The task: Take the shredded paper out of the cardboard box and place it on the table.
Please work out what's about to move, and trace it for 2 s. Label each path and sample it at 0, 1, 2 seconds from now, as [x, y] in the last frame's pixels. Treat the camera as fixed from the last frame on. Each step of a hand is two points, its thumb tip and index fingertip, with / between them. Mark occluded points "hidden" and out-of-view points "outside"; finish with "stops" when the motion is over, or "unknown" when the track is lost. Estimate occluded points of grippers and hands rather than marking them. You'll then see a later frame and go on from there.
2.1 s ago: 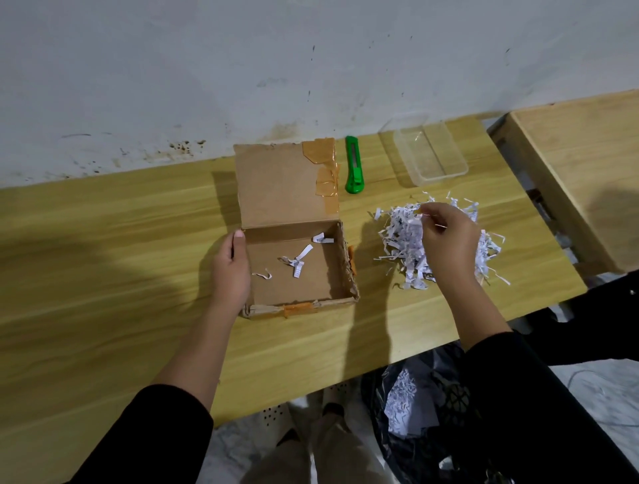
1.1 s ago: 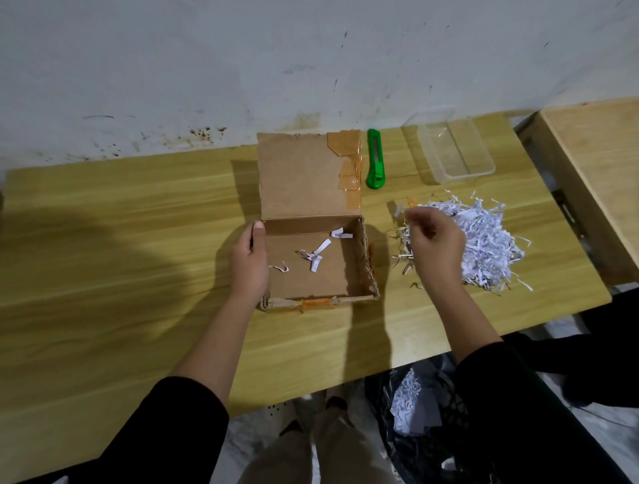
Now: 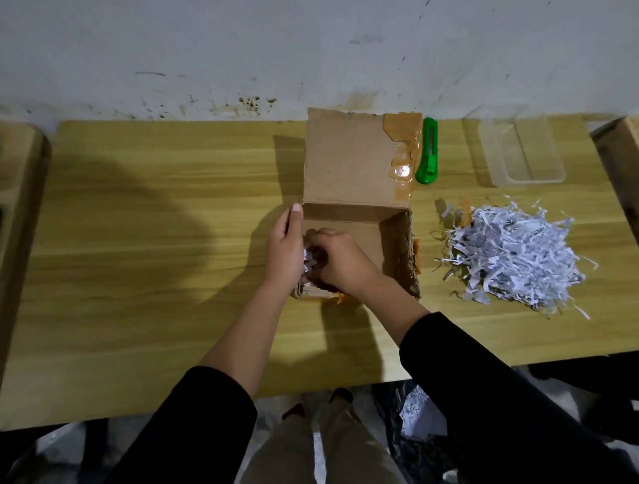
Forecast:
open cardboard box: [359, 220] [364, 196] [371, 185]
few white paper strips: [310, 260] [496, 215] hidden
left hand: [298, 204]/[302, 206] [314, 182]/[309, 177] [297, 247]/[289, 223]
right hand: [310, 275]/[303, 251] [491, 213]/[493, 207] [503, 251]/[508, 241]

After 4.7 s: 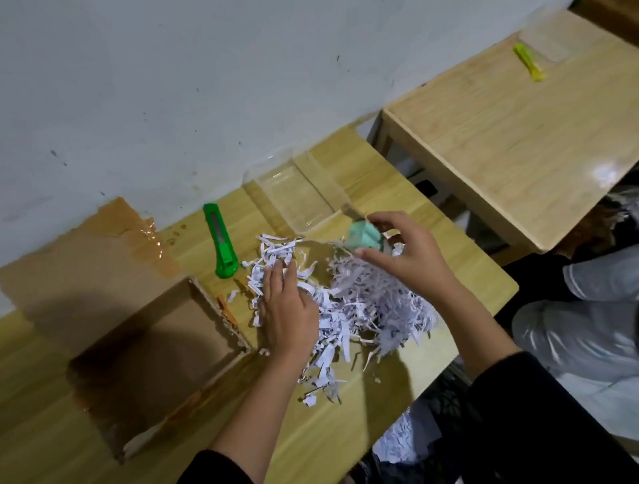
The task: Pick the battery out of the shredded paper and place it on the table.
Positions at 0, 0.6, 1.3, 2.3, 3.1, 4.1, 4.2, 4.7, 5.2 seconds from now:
pile of shredded white paper: [349, 304] [364, 288] [365, 291] [371, 295] [347, 308] [347, 311] [347, 310] [355, 312] [358, 308]
mint green battery bundle with a brown strip: [363, 236] [366, 170] [353, 176] [354, 192] stops
mint green battery bundle: hidden [411, 266] [411, 266] [411, 266] [412, 272] [451, 247] [468, 245] [418, 260] [398, 258]
left hand: [296, 287]/[290, 257] [314, 277]/[317, 250] [314, 274]/[317, 249] [330, 270]/[333, 254] [369, 296]/[361, 270] [365, 288]/[356, 266] [364, 287]/[355, 266] [380, 274]/[370, 252] [398, 288]/[388, 251]
right hand: [356, 249]/[366, 216] [358, 177]/[372, 163] [367, 181]/[367, 176] [431, 264]/[425, 259] [418, 278]/[423, 282] [446, 261]/[455, 244] [460, 255]/[470, 246] [410, 282]/[425, 257] [397, 272]/[403, 258]

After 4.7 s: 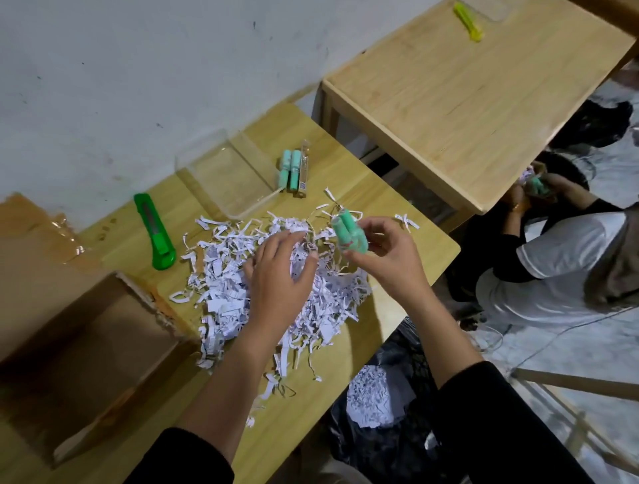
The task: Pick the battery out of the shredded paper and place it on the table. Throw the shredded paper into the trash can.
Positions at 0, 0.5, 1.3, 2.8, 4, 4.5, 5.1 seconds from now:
pile of shredded white paper: [278, 289] [277, 285] [277, 285] [288, 301] [296, 278] [287, 281] [308, 299]
mint green battery bundle: [349, 233] [330, 232] [329, 215] [325, 173] stops
left hand: [314, 250]/[304, 229] [332, 262]/[320, 226] [291, 234]/[290, 218] [210, 230]/[195, 218] [294, 348]/[255, 251] [266, 324]/[265, 266] [273, 327]/[289, 295]
right hand: [342, 255]/[354, 229] [327, 246]/[334, 232] [344, 205]/[345, 193] [314, 223]/[315, 201] [327, 343]/[311, 237] [315, 319]/[275, 259] [336, 318]/[307, 293]

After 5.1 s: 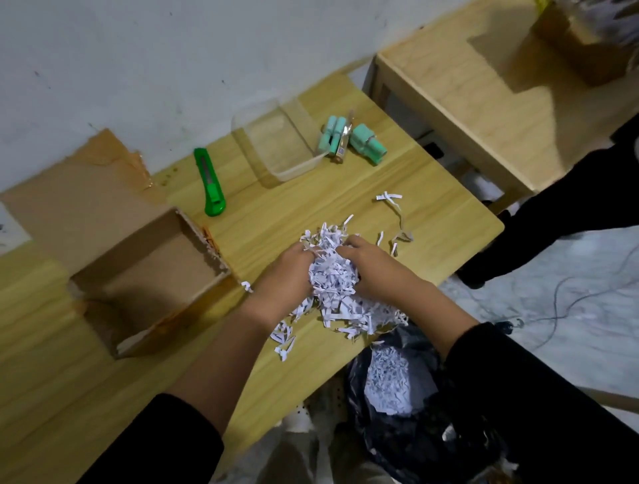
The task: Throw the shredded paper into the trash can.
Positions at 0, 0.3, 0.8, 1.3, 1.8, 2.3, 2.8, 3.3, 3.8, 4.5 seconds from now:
pile of shredded white paper: [334, 277] [371, 292] [467, 354] [407, 384] [387, 388] stops
small clump of white paper shreds: [282, 337] [282, 337] [282, 337] [282, 337] [282, 337] [282, 337] [282, 337] [268, 318] [233, 327] [398, 309]
left hand: [301, 282]/[319, 256] [335, 297]/[356, 268] [506, 395]/[528, 358] [459, 426]/[469, 376] [464, 393]/[470, 389] [488, 398]/[481, 382] [345, 293]/[334, 267] [243, 332]/[236, 305] [213, 356]/[200, 328] [342, 325]/[335, 289]
right hand: [362, 281]/[336, 254] [396, 311]/[376, 273] [515, 423]/[531, 370] [478, 439]/[494, 402] [499, 439]/[488, 412] [513, 432]/[502, 404] [438, 305]/[446, 274] [264, 352]/[281, 288] [238, 341]/[228, 324] [421, 321]/[408, 309]

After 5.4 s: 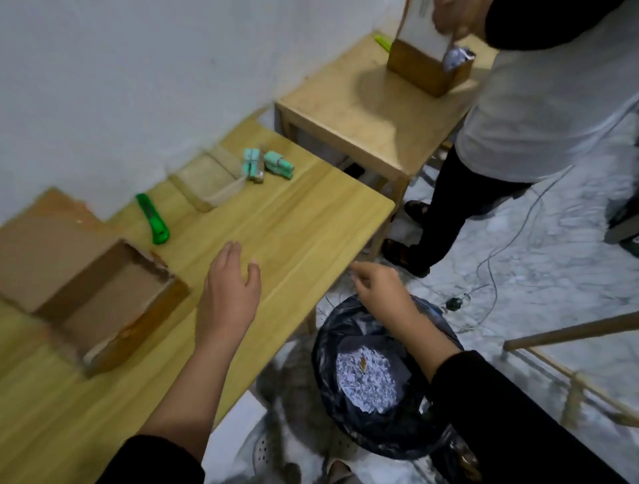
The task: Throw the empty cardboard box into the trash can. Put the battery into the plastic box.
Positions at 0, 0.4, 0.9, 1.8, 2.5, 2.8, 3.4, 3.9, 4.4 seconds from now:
open cardboard box: [88, 287] [88, 287] [114, 258] [417, 350] hidden hidden hidden hidden hidden
mint green battery bundle with a brown strip: [253, 164] [253, 164] [253, 164] [253, 164] [253, 164] [253, 164] [240, 153] [239, 153] [191, 152]
mint green battery bundle: [279, 165] [279, 165] [279, 165] [279, 165] [279, 165] [274, 161] [266, 154] [260, 149] [213, 142]
clear plastic box: [210, 177] [210, 177] [210, 177] [210, 177] [210, 177] [217, 176] [205, 187] [205, 189] [201, 187]
left hand: [251, 261]/[236, 242] [15, 351]/outside [72, 319]/[46, 299] [391, 343]/[376, 326] [240, 157]/[223, 149] [195, 170]/[171, 162] [181, 190]/[160, 174] [181, 191]/[160, 177] [186, 188]/[162, 177]
right hand: [356, 274]/[354, 269] [155, 271]/[164, 244] [187, 279]/[190, 252] [448, 377]/[452, 376] [312, 161]/[324, 148] [249, 156]/[264, 136] [226, 155]/[254, 135] [234, 159]/[250, 147] [186, 161]/[198, 142]

